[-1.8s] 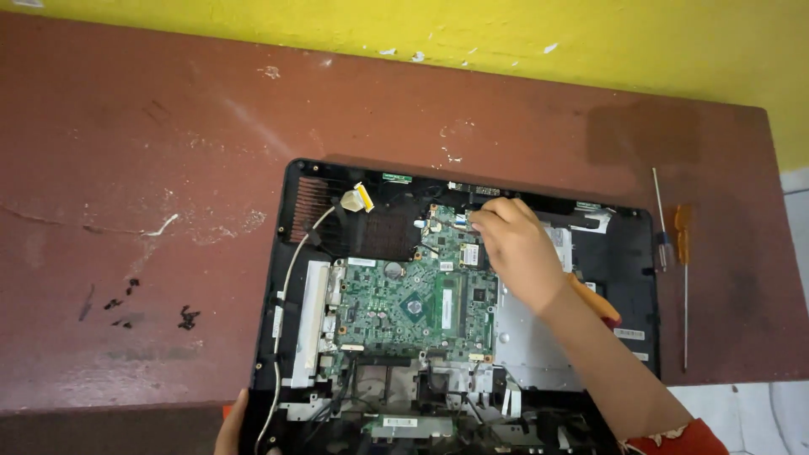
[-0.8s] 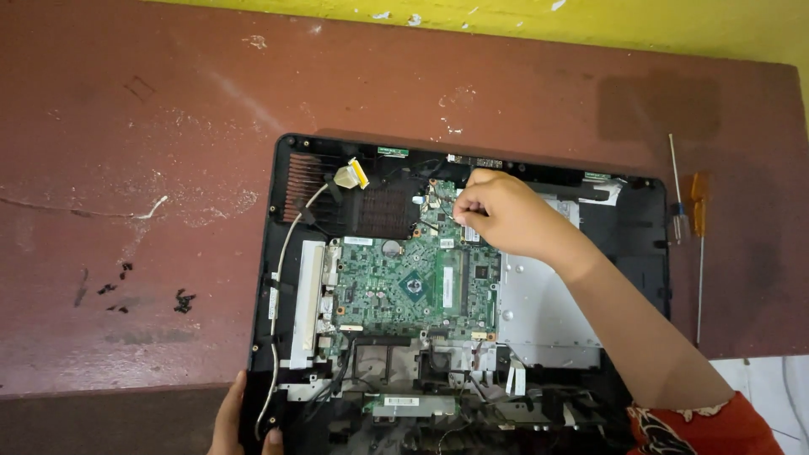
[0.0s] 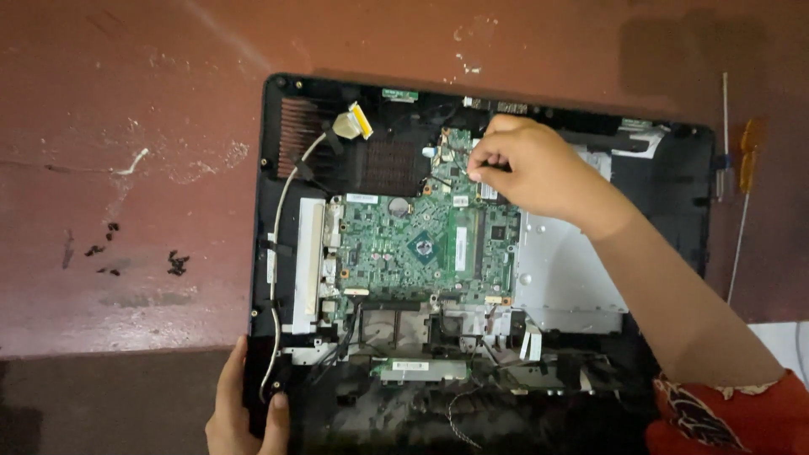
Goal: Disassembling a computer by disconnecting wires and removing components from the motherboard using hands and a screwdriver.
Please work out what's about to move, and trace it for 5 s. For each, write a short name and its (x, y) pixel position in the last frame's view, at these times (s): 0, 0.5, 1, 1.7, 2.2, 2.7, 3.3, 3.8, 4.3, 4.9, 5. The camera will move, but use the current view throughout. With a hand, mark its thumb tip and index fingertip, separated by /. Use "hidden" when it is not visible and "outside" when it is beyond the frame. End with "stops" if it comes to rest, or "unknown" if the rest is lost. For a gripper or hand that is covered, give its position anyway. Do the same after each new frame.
right hand: (474, 172)/(470, 177) (477, 175)/(480, 172) (476, 172)/(480, 177) (476, 185)/(493, 189) (470, 192)/(483, 187) (487, 224)/(475, 210) (502, 204)/(503, 204) (523, 201)/(482, 203) (513, 203)/(488, 205) (505, 202)/(506, 211) (507, 198)/(509, 199)

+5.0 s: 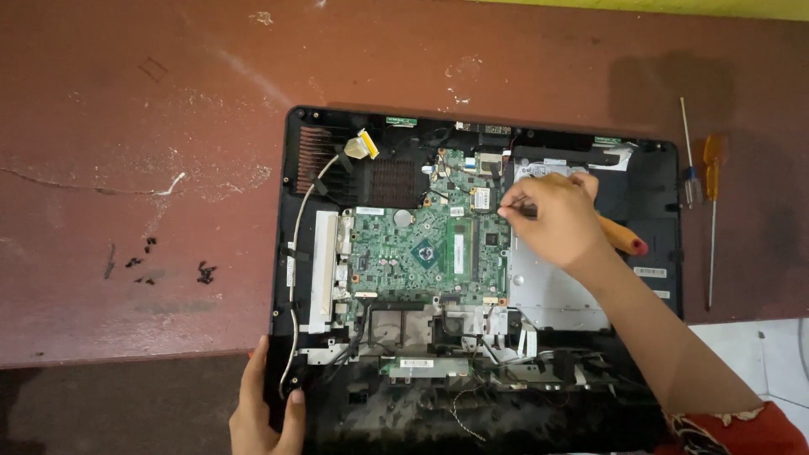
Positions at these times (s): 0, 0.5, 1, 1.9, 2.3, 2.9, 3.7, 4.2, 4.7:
thin black antenna wire: (518, 210) (528, 189) (535, 195) (543, 207) stops
right hand: (504, 210)/(506, 211) (512, 192)/(506, 192) (539, 201)/(534, 186) (619, 193)/(625, 196) (621, 207)/(606, 211) (652, 198)/(629, 206) (629, 213)/(600, 216) (621, 216)/(616, 225) (632, 209)/(623, 216)

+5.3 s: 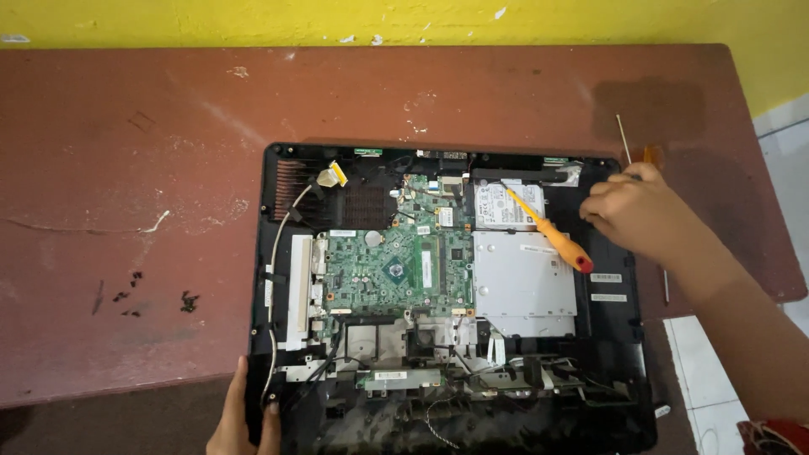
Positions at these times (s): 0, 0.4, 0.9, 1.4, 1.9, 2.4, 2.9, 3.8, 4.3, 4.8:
thin black antenna wire: (502, 227) (502, 227) hidden hidden hidden hidden hidden hidden (478, 227) (484, 227)
left hand: (271, 402)/(241, 357) (270, 401)/(238, 355) (276, 399)/(245, 355) (277, 400)/(243, 355) (276, 399)/(245, 354) (277, 402)/(242, 354) (272, 399)/(237, 351) (273, 400)/(242, 353) (275, 399)/(242, 354) (237, 413)/(207, 357)
right hand: (598, 216)/(590, 221) (537, 212)/(555, 217) (468, 233)/(464, 237) (457, 236)/(449, 228) (482, 226)/(476, 231) (480, 229)/(475, 232) (471, 232)/(462, 227) (471, 239)/(454, 229) (499, 220)/(476, 226) (519, 225)/(488, 227)

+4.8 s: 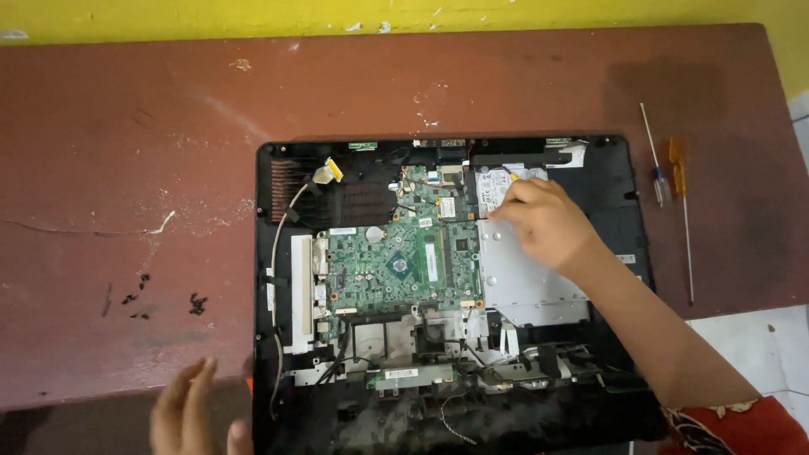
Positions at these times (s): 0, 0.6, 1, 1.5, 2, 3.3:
thin black antenna wire: (488, 219) (490, 215) (509, 216) stops
left hand: (243, 421)/(212, 365) (491, 286)/(480, 223) (492, 298)/(494, 228) stops
right hand: (523, 214)/(492, 219) (515, 213)/(502, 216) (609, 194)/(587, 193) (573, 212)/(590, 211) (578, 200)/(596, 201) (589, 153)/(592, 147)

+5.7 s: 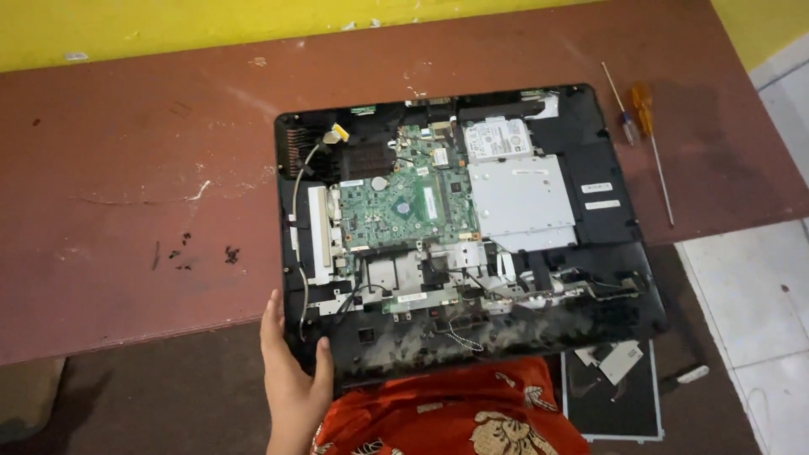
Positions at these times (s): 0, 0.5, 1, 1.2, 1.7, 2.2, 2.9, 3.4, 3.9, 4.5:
yellow screwdriver with red cap: hidden hidden hidden (553, 365) (469, 255) (456, 253) (461, 283) (470, 294) (512, 300) (515, 306)
left hand: (321, 338)/(271, 297) (323, 337)/(275, 298) (328, 339)/(285, 300) (329, 339)/(289, 299) (327, 343)/(290, 303) (325, 342)/(294, 301) (323, 342)/(295, 301) (323, 341)/(296, 303) (323, 342)/(305, 304) (321, 341)/(305, 304)

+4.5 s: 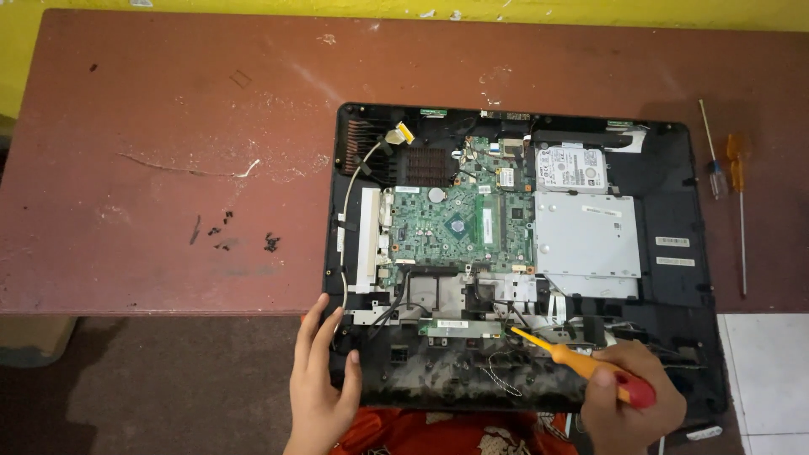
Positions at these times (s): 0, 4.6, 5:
yellow screwdriver with red cap: (564, 354) outside outside
thin gray cable with white connector: hidden outside (773, 441)
left hand: (352, 349)/(341, 308) (262, 295)/(236, 276) (353, 392)/(334, 351)
right hand: (607, 360)/(596, 358) outside outside

